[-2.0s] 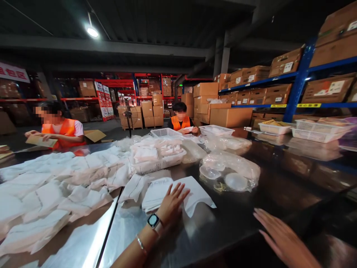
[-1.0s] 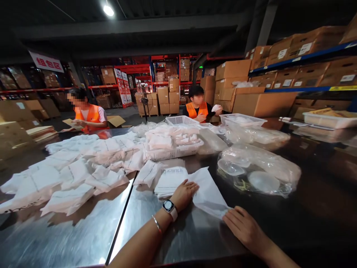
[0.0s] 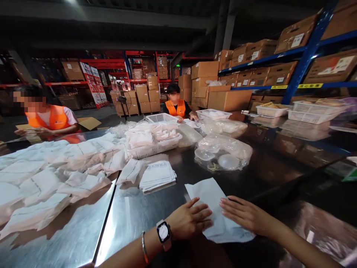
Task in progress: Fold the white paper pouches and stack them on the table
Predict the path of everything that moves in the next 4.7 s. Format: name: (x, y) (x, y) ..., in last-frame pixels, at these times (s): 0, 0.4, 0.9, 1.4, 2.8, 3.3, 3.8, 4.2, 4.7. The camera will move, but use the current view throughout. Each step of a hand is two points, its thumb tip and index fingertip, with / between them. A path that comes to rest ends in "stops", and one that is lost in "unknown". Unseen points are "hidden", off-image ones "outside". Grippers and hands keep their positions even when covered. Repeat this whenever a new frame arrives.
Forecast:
white paper pouch: (215, 210) (215, 215) (216, 212) (210, 200) (198, 187) hidden hidden hidden hidden
white paper pouch: (157, 174) (157, 174) (157, 174) (157, 174) (157, 174) (157, 174) (157, 174) (161, 172) (166, 173)
left hand: (204, 229)/(212, 223) (204, 229)/(213, 209) (203, 231)/(211, 224) (191, 200)/(195, 207) (203, 191)/(207, 183) unknown
right hand: (235, 217)/(222, 215) (229, 217)/(215, 215) (233, 223)/(221, 212) (227, 197)/(226, 207) (212, 189)/(205, 180) unknown

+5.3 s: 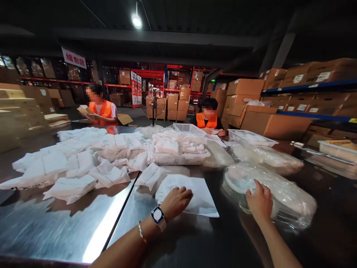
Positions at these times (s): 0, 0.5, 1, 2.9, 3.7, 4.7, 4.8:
white paper pouch: (190, 195) (188, 188) (197, 199) (219, 212) (217, 204) (217, 211) (218, 214)
left hand: (189, 201)/(190, 201) (180, 193)/(186, 177) (192, 209)/(196, 205) (200, 228)/(207, 220) (199, 213)/(198, 217) (196, 222)/(196, 230) (197, 223)/(196, 235)
right hand: (248, 187)/(252, 180) (220, 191)/(222, 182) (231, 189)/(231, 184) unknown

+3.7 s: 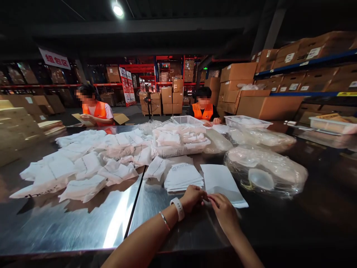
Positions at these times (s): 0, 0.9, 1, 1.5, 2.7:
white paper pouch: (222, 185) (222, 191) (224, 193) (224, 195) (223, 204)
left hand: (207, 194)/(207, 198) (205, 202)/(206, 208) (206, 203)/(207, 213) (207, 195)/(218, 185) (209, 192)/(207, 205)

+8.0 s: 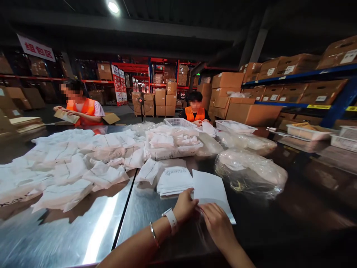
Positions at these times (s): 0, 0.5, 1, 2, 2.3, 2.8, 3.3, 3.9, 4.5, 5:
white paper pouch: (212, 194) (212, 195) (212, 195) (215, 201) (215, 200) (218, 203) (222, 205) (222, 207) (220, 206) (216, 204)
left hand: (197, 200)/(195, 189) (199, 198)/(196, 188) (200, 199)/(195, 187) (192, 198)/(198, 186) (199, 201)/(212, 197) (207, 214)/(214, 212) (210, 201)/(213, 208) (209, 196)/(210, 207) (203, 191)/(203, 204) (196, 194)/(196, 204)

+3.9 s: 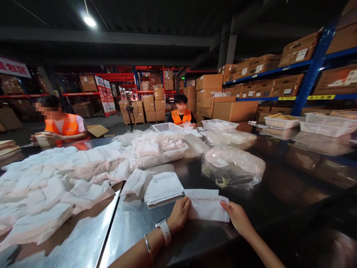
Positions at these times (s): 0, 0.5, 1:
left hand: (193, 197)/(196, 207) (187, 193)/(189, 206) (184, 197)/(184, 207)
right hand: (221, 200)/(225, 212) (218, 195)/(226, 209) (216, 196)/(221, 206)

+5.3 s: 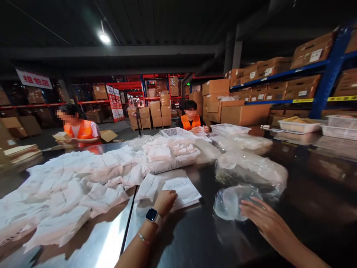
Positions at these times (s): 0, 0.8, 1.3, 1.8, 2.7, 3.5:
white paper pouch: (181, 191) (183, 191) (191, 183) (213, 203) (215, 207) (216, 209)
round translucent plastic lid: (233, 203) (211, 206) hidden hidden hidden hidden
left hand: (172, 197)/(175, 201) (174, 192)/(181, 191) (187, 205)/(198, 195) (202, 222)/(200, 207) (210, 227)/(199, 210) (213, 230)/(199, 212)
right hand: (255, 215)/(237, 212) (219, 220)/(209, 213) (196, 199)/(193, 198) (209, 213)/(206, 216) (211, 232)/(209, 239) (212, 236)/(209, 240)

